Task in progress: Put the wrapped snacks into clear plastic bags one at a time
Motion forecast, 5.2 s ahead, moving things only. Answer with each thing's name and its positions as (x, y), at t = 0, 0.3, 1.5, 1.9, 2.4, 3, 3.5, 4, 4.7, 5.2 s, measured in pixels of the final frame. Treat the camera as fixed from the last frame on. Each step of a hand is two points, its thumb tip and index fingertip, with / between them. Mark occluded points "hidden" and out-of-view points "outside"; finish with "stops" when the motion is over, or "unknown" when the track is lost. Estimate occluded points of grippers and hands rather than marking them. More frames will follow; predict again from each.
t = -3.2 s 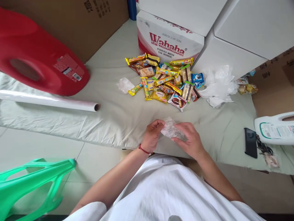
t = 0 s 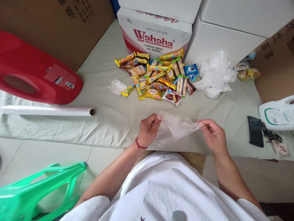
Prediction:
clear plastic wrap sheet: (177, 127) (170, 126) (167, 129) (167, 126) (167, 125) (164, 127) stops
white and brown choco pie packet: (172, 97) (172, 97) (172, 97) (172, 97) (172, 97) (170, 97) (163, 117) stops
left hand: (161, 116)/(160, 125) (139, 105)/(143, 114) (145, 110)/(148, 111) (144, 122)/(141, 117) (157, 121)/(158, 113) (160, 124)/(154, 111) (153, 120)/(152, 110) (149, 118)/(147, 108) (147, 117)/(146, 107) (145, 116)/(144, 107)
right hand: (200, 124)/(198, 125) (204, 126)/(203, 128) (182, 117)/(185, 118) (181, 112)/(185, 114) (183, 113)/(187, 114) (171, 103)/(175, 93) (165, 124)/(163, 109) (175, 137)/(173, 130) (177, 114)/(175, 113) (145, 65)/(147, 67)

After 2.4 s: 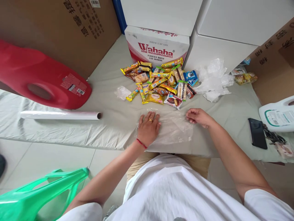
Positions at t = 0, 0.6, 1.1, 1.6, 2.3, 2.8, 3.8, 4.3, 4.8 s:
clear plastic wrap sheet: (169, 127) (166, 129) (166, 129) (166, 129) (166, 129) (166, 129) (166, 129) (166, 129) (162, 130)
white and brown choco pie packet: (173, 101) (171, 100) (164, 119) (164, 121) stops
light blue snack packet: hidden hidden hidden hidden hidden hidden (163, 73) (161, 116) (150, 116)
left hand: (159, 123)/(160, 116) (162, 126)/(156, 114) (155, 123)/(154, 113) (151, 121)/(149, 111) (150, 119)/(148, 111) (147, 119)/(146, 110) (148, 120)/(146, 111) (142, 120)/(138, 113) (136, 119)/(135, 120)
right hand: (184, 115)/(188, 116) (172, 107)/(175, 97) (167, 126)/(164, 111) (177, 139)/(175, 131) (178, 116)/(176, 115) (147, 72)/(149, 74) (166, 73)/(168, 79) (172, 120)/(173, 119) (151, 124)/(154, 114)

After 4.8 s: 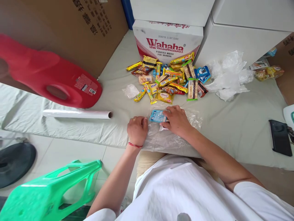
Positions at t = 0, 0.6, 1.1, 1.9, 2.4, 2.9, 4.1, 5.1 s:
clear plastic wrap sheet: (171, 130) (172, 130) (173, 131) (176, 134) (178, 135) (175, 123) stops
light blue snack packet: (158, 116) (160, 117) (169, 120) (169, 122) (169, 122) (172, 124) (169, 124) (176, 126)
left hand: (146, 118)/(144, 119) (145, 117)/(144, 119) (145, 117)/(144, 119) (165, 154)/(168, 144) (161, 145)/(166, 148) (174, 115)/(175, 117) (164, 119)/(165, 111) (172, 127)/(176, 122)
right hand: (160, 124)/(163, 114) (160, 120)/(164, 110) (165, 130)/(163, 117) (173, 126)/(169, 124) (173, 126)/(168, 120) (172, 127)/(171, 112) (172, 127)/(167, 122) (176, 129)/(172, 118)

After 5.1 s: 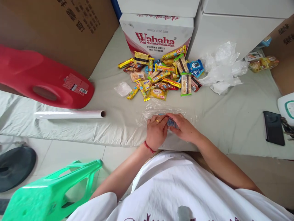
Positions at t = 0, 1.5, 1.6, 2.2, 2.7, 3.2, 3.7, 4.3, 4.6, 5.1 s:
clear plastic wrap sheet: (167, 118) (161, 124) (160, 124) (161, 124) (161, 125) (158, 124) (164, 128) (170, 128) stops
light blue snack packet: (170, 122) (161, 124) (161, 125) (161, 124) (161, 125) (159, 125) (164, 128) (164, 124) (163, 123) (162, 123)
left hand: (166, 123)/(171, 118) (155, 119)/(150, 114) (150, 117)/(143, 112) (153, 109)/(150, 106) (157, 110)/(147, 100) (152, 115)/(147, 113) (161, 122)/(165, 124) (164, 122)/(161, 119) (164, 122)/(157, 119) (164, 121)/(156, 114)
right hand: (170, 125)/(166, 114) (169, 130)/(159, 126) (169, 130)/(158, 128) (168, 131)/(157, 132) (169, 131)/(157, 133) (170, 128)/(157, 124) (166, 128)/(156, 125) (174, 129)/(175, 128) (180, 128)/(180, 130) (184, 130)/(179, 124)

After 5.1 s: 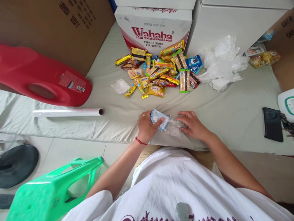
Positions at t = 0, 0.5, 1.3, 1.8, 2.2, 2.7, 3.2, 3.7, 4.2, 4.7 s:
clear plastic wrap sheet: (168, 125) (169, 125) (171, 123) (169, 123) (167, 122) (173, 122) (176, 116) (264, 85) (255, 56) (251, 56)
white and brown choco pie packet: hidden hidden hidden hidden hidden hidden (176, 116) (265, 86) hidden hidden
light blue snack packet: (159, 120) (160, 120) (160, 119) (160, 119) (162, 119) (173, 123) (169, 115) (255, 93) hidden hidden
left hand: (162, 118)/(153, 112) (162, 119)/(153, 112) (162, 118)/(153, 112) (162, 117)/(153, 112) (163, 118)/(155, 112) (170, 125)/(176, 121) (166, 118)/(161, 113) (152, 119)/(151, 115) (146, 123)/(147, 120) (145, 123)/(146, 120)
right hand: (181, 126)/(177, 121) (193, 113)/(194, 113) (190, 117)/(189, 115) (180, 120)/(177, 121) (176, 124)/(174, 116) (176, 127)/(172, 124) (180, 120)/(177, 116) (261, 92)/(263, 96) (251, 56)/(249, 60) unknown

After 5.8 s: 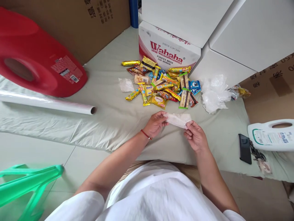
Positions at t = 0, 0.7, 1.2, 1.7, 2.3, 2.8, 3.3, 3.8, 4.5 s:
second clear plastic wrap sheet: (178, 120) (174, 119) (191, 122) (189, 128) (183, 123) (175, 126) (179, 136) (172, 128) (176, 130)
left hand: (169, 116)/(166, 116) (170, 116)/(166, 115) (169, 121)/(163, 123) (181, 122)/(180, 130) (161, 113)/(155, 117) (159, 119)/(156, 120) (178, 128)/(175, 122) (150, 111)/(147, 116) (151, 127)/(155, 119)
right hand: (188, 124)/(190, 125) (175, 122)/(175, 121) (195, 120)/(195, 122) (193, 124)/(193, 128) (204, 124)/(203, 128) (185, 125)/(190, 111) (170, 137)/(163, 137) (194, 144)/(190, 139) (170, 139)/(162, 135)

